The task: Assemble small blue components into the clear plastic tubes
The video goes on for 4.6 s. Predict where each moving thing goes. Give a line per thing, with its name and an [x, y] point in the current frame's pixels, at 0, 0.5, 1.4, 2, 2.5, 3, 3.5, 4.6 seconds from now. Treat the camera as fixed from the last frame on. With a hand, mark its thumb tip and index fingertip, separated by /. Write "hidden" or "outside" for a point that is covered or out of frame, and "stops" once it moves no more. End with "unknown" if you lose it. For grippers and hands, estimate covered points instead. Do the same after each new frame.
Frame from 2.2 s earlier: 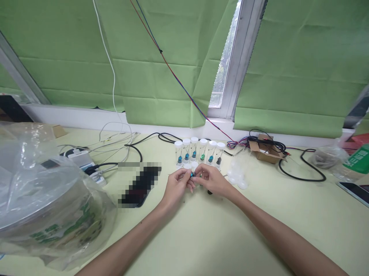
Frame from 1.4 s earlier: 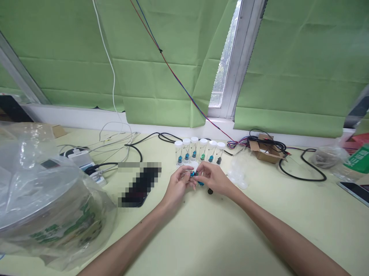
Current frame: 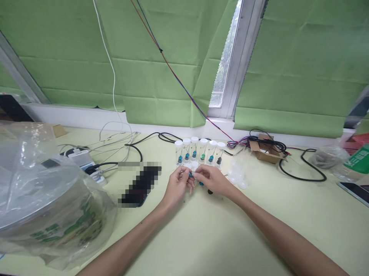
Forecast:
right hand: [193, 174]/[197, 179] [193, 177]/[198, 180] [193, 178]/[197, 176] [195, 170]/[200, 186] [193, 179]/[197, 179] [194, 172]/[200, 187] [193, 179]/[197, 177] [193, 178]/[197, 178]

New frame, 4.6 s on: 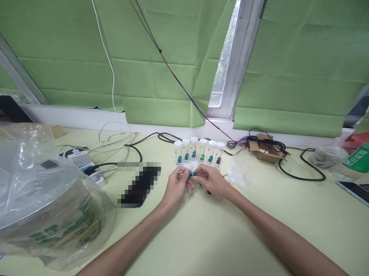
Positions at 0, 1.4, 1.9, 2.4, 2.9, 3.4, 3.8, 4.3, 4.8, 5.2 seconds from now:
blue component with metal rod: [191, 175] [193, 176] [191, 174] [192, 175] [193, 176] [193, 174] [194, 175] [194, 176] [202, 191] [206, 197]
left hand: [192, 169]/[190, 175] [193, 170]/[191, 176] [191, 169]/[190, 174] [192, 169]/[191, 175] [194, 170]/[192, 176] [193, 169]/[192, 175] [195, 171]/[193, 176] [194, 170]/[192, 176] [202, 186]/[202, 195] [204, 196]/[209, 201]
right hand: [192, 178]/[196, 178] [194, 172]/[200, 186] [191, 178]/[193, 176] [194, 175]/[197, 182] [195, 171]/[200, 187] [193, 178]/[195, 178] [193, 178]/[198, 181] [196, 170]/[197, 176] [198, 166]/[197, 174] [197, 175]/[196, 181]

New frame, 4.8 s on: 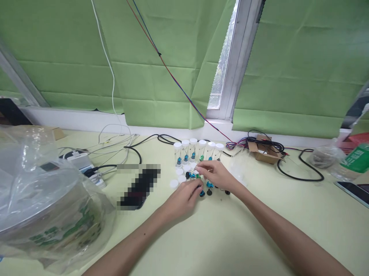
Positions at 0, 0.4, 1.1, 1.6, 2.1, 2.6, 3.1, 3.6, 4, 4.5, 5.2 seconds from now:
blue component with metal rod: [202, 192] [206, 199] [203, 197] [204, 195] [206, 198] [206, 202] [206, 203] [205, 203] [207, 199] [205, 197] [205, 197]
clear plastic tube: hidden hidden hidden hidden hidden hidden [228, 167] [212, 151] [187, 168] [185, 175] [194, 180]
left hand: [201, 187]/[202, 197] [203, 197]/[208, 203] [200, 195]/[208, 204] [192, 178]/[196, 182] [211, 168]/[216, 162] [241, 168]/[240, 163] [239, 171]/[232, 172] [220, 146]/[213, 151] [191, 162]/[186, 165] [191, 177]/[184, 163] [200, 185]/[200, 180]
right hand: [197, 168]/[197, 175] [196, 177]/[196, 183] [199, 183]/[202, 188] [202, 186]/[205, 190] [203, 190]/[208, 195] [205, 194]/[209, 199] [204, 196]/[209, 201] [203, 195]/[209, 201] [205, 189]/[212, 194] [204, 187]/[211, 190] [202, 186]/[211, 190]

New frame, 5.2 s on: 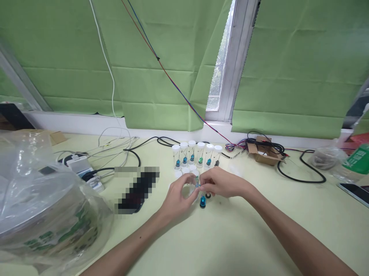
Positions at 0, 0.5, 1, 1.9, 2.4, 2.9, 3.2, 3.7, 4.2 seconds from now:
blue component with metal rod: [203, 200] [201, 197] [205, 164] [196, 176] [193, 178] [192, 180] [192, 180] [190, 181] [189, 180]
clear plastic tube: [192, 182] [190, 179] [189, 175] [189, 180] stops
left hand: [199, 188]/[198, 182] [194, 185]/[192, 175] [191, 181]/[192, 169] [193, 184]/[194, 171] stops
right hand: [200, 189]/[209, 193] [202, 186]/[212, 191] [212, 152]/[219, 162] [204, 160]/[211, 168] [201, 165]/[208, 172] [200, 167]/[207, 173] [200, 168]/[206, 173] [200, 168]/[204, 175] [201, 165]/[205, 167]

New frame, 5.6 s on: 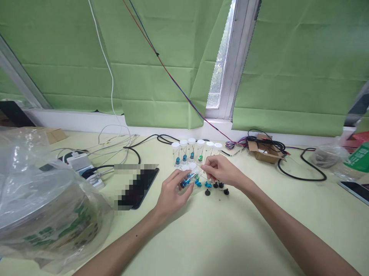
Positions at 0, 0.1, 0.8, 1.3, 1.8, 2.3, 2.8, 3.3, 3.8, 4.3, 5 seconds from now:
blue component with metal rod: [186, 182] [186, 182] [188, 187] [187, 190] [187, 191] [186, 191] hidden hidden hidden hidden hidden
clear plastic tube: [190, 179] [190, 179] [192, 185] [192, 188] [192, 189] [191, 189] [179, 178] [173, 175] [174, 174] [175, 176] [177, 177]
left hand: [192, 183]/[194, 173] [192, 183]/[194, 173] [195, 190]/[199, 177] [195, 191]/[200, 179] [194, 192]/[200, 180] [195, 193]/[200, 181] [189, 174]/[186, 168] [183, 169]/[179, 168] [181, 175]/[179, 175] [184, 177]/[182, 177] [185, 177]/[183, 178]
right hand: [199, 167]/[210, 173] [199, 168]/[210, 174] [207, 178]/[199, 177] [205, 184]/[205, 185] [202, 187]/[206, 187] [201, 189]/[207, 187] [201, 169]/[205, 178] [196, 185]/[194, 185] [196, 184]/[194, 184] [197, 184]/[194, 184] [199, 181]/[197, 184]

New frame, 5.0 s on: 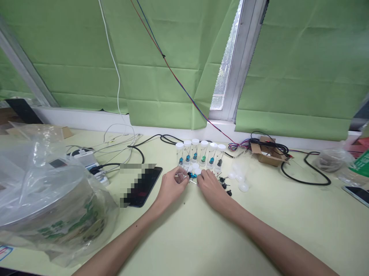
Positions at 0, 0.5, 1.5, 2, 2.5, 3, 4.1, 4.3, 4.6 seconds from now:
clear plastic tube: [180, 176] [181, 175] [185, 178] [187, 180] [188, 181] [185, 180] [177, 180] [178, 180] [181, 180]
small white stick: [193, 182] [196, 181] [203, 165] [199, 162] [196, 171] [190, 176] hidden hidden hidden
left hand: [189, 177]/[187, 178] [189, 177]/[187, 178] [189, 180]/[188, 181] [188, 185]/[190, 185] [190, 184]/[189, 187] [193, 181]/[190, 182] [178, 184]/[180, 183] [179, 184]/[179, 185] [185, 183]/[183, 183]
right hand: [203, 181]/[200, 184] [202, 180]/[199, 183] [202, 163]/[202, 161] [200, 166]/[195, 159] [197, 171]/[193, 173] [198, 169]/[194, 173] [197, 170]/[193, 176] stops

